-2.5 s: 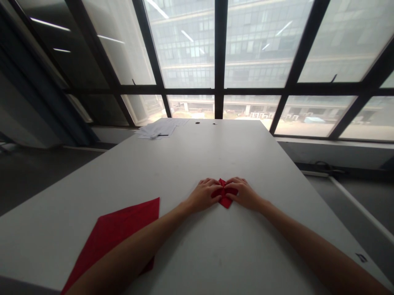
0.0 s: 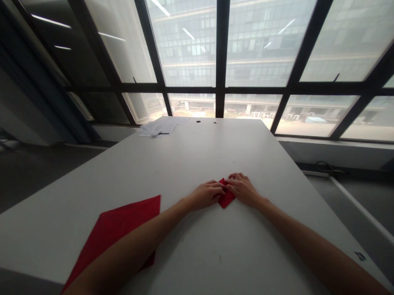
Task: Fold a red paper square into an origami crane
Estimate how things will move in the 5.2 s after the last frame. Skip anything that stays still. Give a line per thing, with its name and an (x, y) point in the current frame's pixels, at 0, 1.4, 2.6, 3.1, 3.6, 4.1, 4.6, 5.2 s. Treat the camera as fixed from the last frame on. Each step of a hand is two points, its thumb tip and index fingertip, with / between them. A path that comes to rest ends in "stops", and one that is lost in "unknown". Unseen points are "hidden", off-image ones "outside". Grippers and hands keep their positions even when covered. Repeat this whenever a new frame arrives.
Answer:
left hand: (220, 195)/(226, 197) (218, 196)/(227, 195) (218, 196)/(227, 194) (221, 194)/(226, 186) (221, 195)/(226, 189) (220, 194)/(224, 186) (221, 195)/(225, 187) (221, 195)/(226, 188)
right hand: (228, 185)/(224, 184) (230, 185)/(224, 183) (229, 187)/(225, 183) (228, 192)/(223, 183) stops

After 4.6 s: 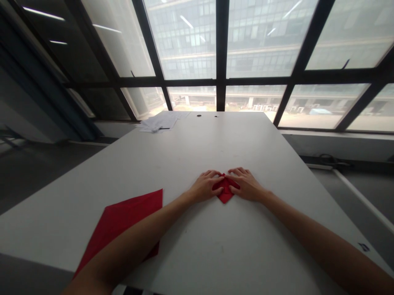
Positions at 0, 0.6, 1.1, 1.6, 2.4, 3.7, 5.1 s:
left hand: (223, 189)/(226, 180) (223, 188)/(227, 182) (223, 189)/(227, 185) (223, 189)/(228, 185) (225, 191)/(229, 189) (224, 190)/(229, 189) (226, 196)/(232, 187)
right hand: (232, 187)/(224, 178) (231, 187)/(224, 177) (231, 181)/(224, 177) (230, 191)/(225, 178) (230, 191)/(225, 178) (229, 184)/(223, 176) (234, 178)/(226, 172)

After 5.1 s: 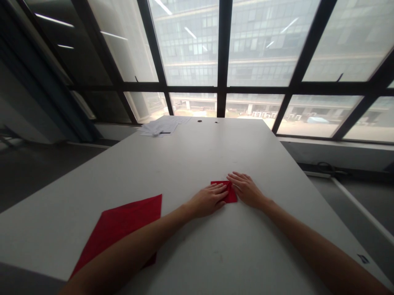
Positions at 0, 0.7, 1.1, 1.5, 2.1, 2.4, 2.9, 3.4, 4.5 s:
left hand: (226, 203)/(231, 194) (225, 204)/(231, 193) (215, 185)/(222, 180) (222, 196)/(229, 192) (222, 192)/(227, 189) (223, 196)/(227, 188) (222, 190)/(223, 192) (217, 175)/(222, 177) (217, 186)/(223, 183)
right hand: (234, 185)/(226, 178) (231, 191)/(229, 175) (229, 194)/(225, 179) (230, 193)/(223, 181) (228, 192)/(224, 181) (228, 193)/(223, 184) (228, 200)/(223, 184) (232, 181)/(230, 176) (231, 188)/(227, 188)

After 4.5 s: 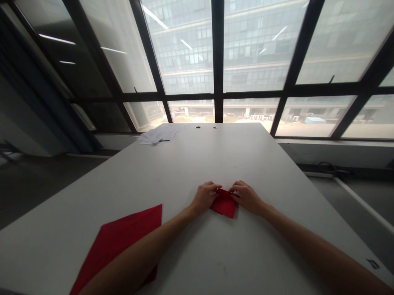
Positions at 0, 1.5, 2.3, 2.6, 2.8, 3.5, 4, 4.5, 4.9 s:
small folded red paper: (225, 203) (229, 204) (228, 205) (224, 204) (223, 202) (213, 184) (212, 181) stops
left hand: (218, 193)/(224, 189) (225, 206)/(231, 197) (217, 200)/(224, 186) (218, 194)/(221, 191) (216, 190)/(219, 190) (207, 177)/(209, 177) (208, 175)/(209, 172) (208, 175)/(212, 173) (208, 177)/(213, 175)
right hand: (232, 194)/(229, 195) (233, 193)/(235, 190) (233, 197)/(227, 193) (231, 198)/(226, 193) (231, 196)/(226, 191) (220, 178)/(215, 175) (219, 174)/(214, 171) stops

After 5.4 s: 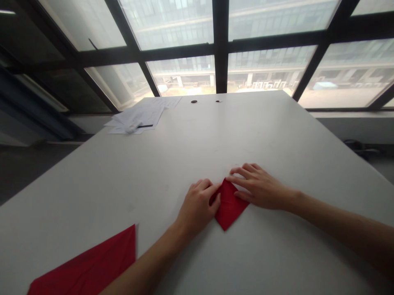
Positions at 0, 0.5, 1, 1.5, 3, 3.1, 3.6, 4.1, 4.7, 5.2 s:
left hand: (218, 195)/(225, 186) (218, 198)/(226, 191) (226, 208)/(231, 193) (221, 206)/(231, 201) (223, 208)/(230, 200) (223, 208)/(231, 201) (223, 211)/(232, 198) (221, 213)/(234, 201) (210, 221)/(224, 213) (225, 221)/(234, 208)
right hand: (237, 192)/(227, 181) (238, 191)/(226, 180) (237, 190)/(226, 181) (238, 191)/(226, 182) (235, 194)/(224, 183) (235, 193)/(224, 182) (233, 199)/(222, 186) (232, 203)/(224, 186) (233, 205)/(223, 185) (232, 201)/(222, 181)

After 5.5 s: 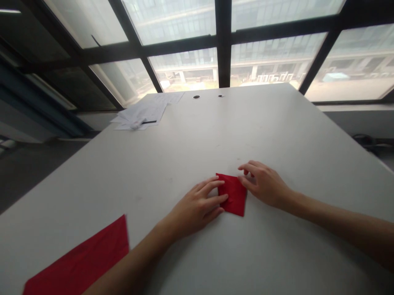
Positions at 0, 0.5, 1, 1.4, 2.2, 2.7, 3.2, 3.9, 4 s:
left hand: (222, 208)/(229, 199) (222, 211)/(230, 197) (221, 208)/(230, 192) (219, 203)/(229, 190) (218, 201)/(224, 189) stops
right hand: (242, 176)/(238, 171) (239, 184)/(243, 183) (239, 189)/(227, 191) (236, 194)/(222, 191) (236, 195)/(223, 192) stops

